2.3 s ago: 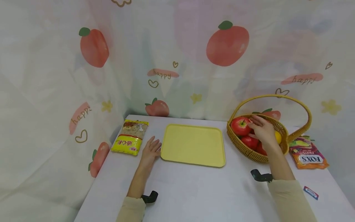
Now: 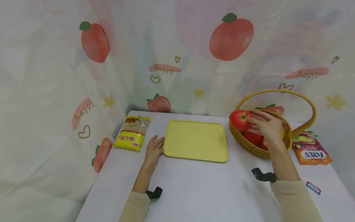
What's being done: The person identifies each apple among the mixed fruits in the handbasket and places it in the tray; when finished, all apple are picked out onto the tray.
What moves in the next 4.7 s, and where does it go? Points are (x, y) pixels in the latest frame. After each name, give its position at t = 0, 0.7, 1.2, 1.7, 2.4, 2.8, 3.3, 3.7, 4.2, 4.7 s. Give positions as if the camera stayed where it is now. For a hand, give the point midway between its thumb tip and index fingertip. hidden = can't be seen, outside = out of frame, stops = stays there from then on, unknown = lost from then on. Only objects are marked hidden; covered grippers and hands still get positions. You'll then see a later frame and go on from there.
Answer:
red apple: (240, 120) (222, 119) (207, 120) (195, 120) (185, 122) (181, 122) (178, 124) (177, 124) stops
right hand: (256, 113) (236, 112) (219, 113) (207, 113) (196, 115) (191, 116) (188, 118) (187, 119) (190, 118) (197, 115)

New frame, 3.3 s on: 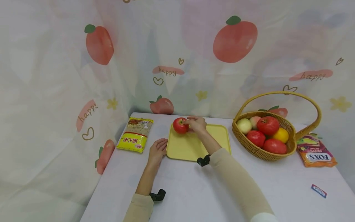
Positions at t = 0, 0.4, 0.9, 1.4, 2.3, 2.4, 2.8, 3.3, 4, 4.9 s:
right hand: (191, 120) (190, 121) (193, 120) (200, 117) (230, 110) (234, 110) (251, 110) (272, 111) (286, 114) (284, 117)

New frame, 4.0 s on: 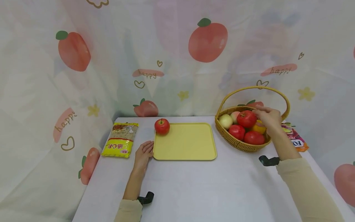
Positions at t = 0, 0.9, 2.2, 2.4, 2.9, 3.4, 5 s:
red apple: (247, 120) (246, 119) (243, 117) (242, 117) (237, 118) (227, 118) (196, 118)
right hand: (261, 108) (259, 110) (259, 109) (256, 109) (249, 111) (239, 111) (207, 110)

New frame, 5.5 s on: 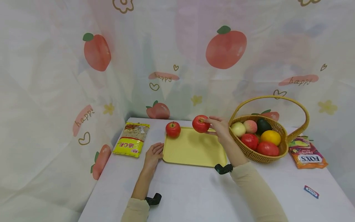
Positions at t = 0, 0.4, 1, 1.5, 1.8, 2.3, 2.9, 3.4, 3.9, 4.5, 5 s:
red apple: (201, 124) (197, 126) (192, 128) (190, 130) stops
right hand: (213, 118) (209, 119) (203, 122) (201, 124) (201, 124) (208, 122) (219, 118) (237, 118) (251, 122) (268, 126) (276, 131)

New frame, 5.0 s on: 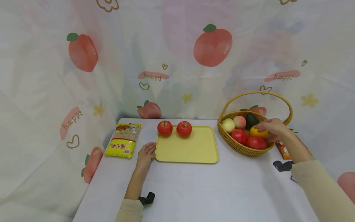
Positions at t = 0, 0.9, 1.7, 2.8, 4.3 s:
red apple: (256, 143) (257, 143) (257, 139) (246, 126) (213, 127)
right hand: (263, 126) (256, 135) (259, 130) (252, 120) (221, 123)

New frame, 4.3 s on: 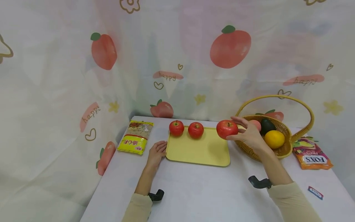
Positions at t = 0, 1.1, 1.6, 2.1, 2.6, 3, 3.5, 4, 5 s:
red apple: (227, 129) (205, 130) (195, 132) (186, 135) (181, 138) (179, 140) (177, 142) stops
right hand: (235, 126) (211, 128) (202, 130) (192, 133) (186, 136) (185, 137) (183, 139) (184, 140) (194, 127)

